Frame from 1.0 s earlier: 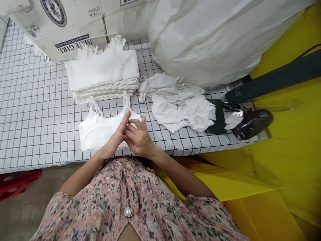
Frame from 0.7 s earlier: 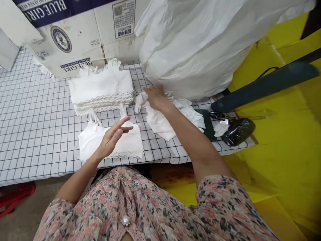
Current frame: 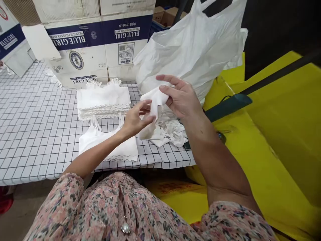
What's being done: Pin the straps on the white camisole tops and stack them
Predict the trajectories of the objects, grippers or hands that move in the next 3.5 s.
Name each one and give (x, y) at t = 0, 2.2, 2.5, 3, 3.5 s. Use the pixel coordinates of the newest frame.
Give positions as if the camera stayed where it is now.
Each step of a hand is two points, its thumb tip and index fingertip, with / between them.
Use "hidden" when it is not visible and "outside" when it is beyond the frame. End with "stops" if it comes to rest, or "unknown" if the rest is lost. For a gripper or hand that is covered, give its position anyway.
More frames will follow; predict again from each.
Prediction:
white camisole top: (154, 106) (118, 111) (119, 111) (101, 122) (106, 123)
left hand: (158, 118)/(152, 103) (80, 85)/(83, 97) (80, 86)/(81, 99) unknown

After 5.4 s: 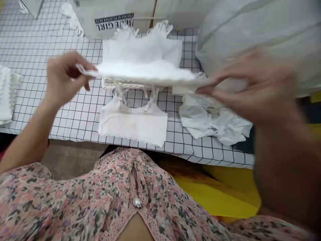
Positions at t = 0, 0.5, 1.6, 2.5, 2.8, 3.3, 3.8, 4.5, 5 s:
white camisole top: (143, 72) (136, 118) (138, 124) (133, 126) (135, 126) (134, 130) (133, 129) (133, 127) (138, 126)
left hand: (101, 88)/(99, 87) (100, 127)/(104, 128) (123, 125)/(120, 110) (113, 98)/(121, 105) (115, 98)/(121, 102) (113, 89)/(122, 101) (113, 90)/(123, 102) (123, 111)/(120, 115) (127, 118)/(124, 116)
right hand: (184, 98)/(192, 98) (167, 133)/(163, 134) (125, 98)/(125, 99) (123, 88)/(116, 91) (122, 124)/(114, 127) (106, 122)/(113, 121) (114, 123)/(118, 126) (120, 112)/(117, 107) (129, 109)/(131, 111)

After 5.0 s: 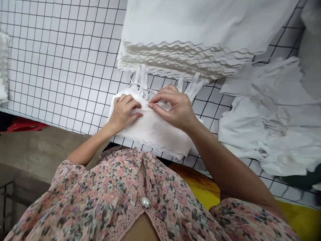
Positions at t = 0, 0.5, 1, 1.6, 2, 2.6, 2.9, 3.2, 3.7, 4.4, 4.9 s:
white camisole top: (154, 127) (154, 128) (154, 129) (155, 123) (152, 121) (156, 122) (156, 123) (167, 125) (172, 130) (169, 131) (176, 129)
left hand: (141, 113)/(138, 110) (143, 113)/(139, 114) (144, 113)/(140, 114) (141, 114)/(136, 115) (128, 111)/(127, 103) (128, 121)/(125, 100) (156, 94)/(160, 90) (193, 80)/(179, 81) (209, 77)/(208, 74) (207, 117)/(196, 113) (208, 113)/(191, 111)
right hand: (148, 104)/(149, 107) (142, 110)/(143, 113) (143, 111)/(144, 113) (147, 101)/(151, 100) (134, 76)/(136, 74) (174, 138)/(192, 120) (191, 96)/(182, 96) (211, 80)/(197, 75) (247, 98)/(216, 102) (226, 100)/(224, 87) (197, 110)/(193, 111)

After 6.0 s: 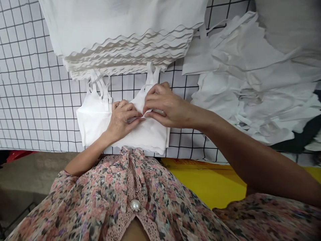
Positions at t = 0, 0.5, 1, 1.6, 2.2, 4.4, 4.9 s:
white camisole top: (128, 126) (127, 125) (125, 123) (121, 132) stops
white camisole top: (223, 104) (223, 104) (223, 104) (223, 104) (217, 91) (181, 109) (146, 114)
left hand: (145, 118)/(141, 119) (144, 119)/(139, 120) (143, 118)/(137, 120) (119, 134)/(115, 115) (99, 127)/(92, 113) (142, 102)/(141, 108) unknown
right hand: (145, 113)/(145, 117) (147, 104)/(147, 105) (149, 63)/(140, 68) (121, 140)/(124, 116) (213, 106)/(216, 110) unknown

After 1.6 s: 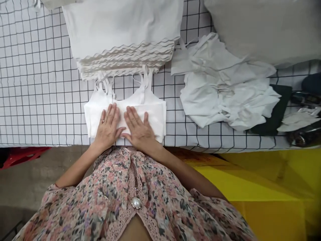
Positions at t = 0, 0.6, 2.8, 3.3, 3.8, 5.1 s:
white camisole top: (206, 102) (204, 86) (173, 89) (147, 91) (141, 73) (132, 26)
left hand: (122, 127)/(119, 108) (105, 119)/(99, 105) (142, 92)/(142, 97) (143, 81)/(181, 75) (102, 35)/(106, 48) outside
right hand: (124, 131)/(126, 109) (202, 98)/(205, 102) unknown

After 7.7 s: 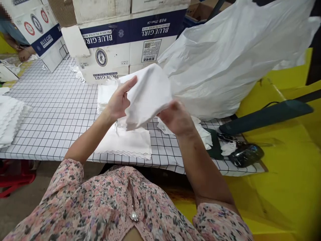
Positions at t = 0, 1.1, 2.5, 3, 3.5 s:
white camisole top: (146, 96) (162, 85) (133, 118) (135, 97) (130, 107)
right hand: (169, 96)/(158, 100) (167, 86)/(162, 49) (131, 119)/(115, 102) (139, 88)/(133, 71) unknown

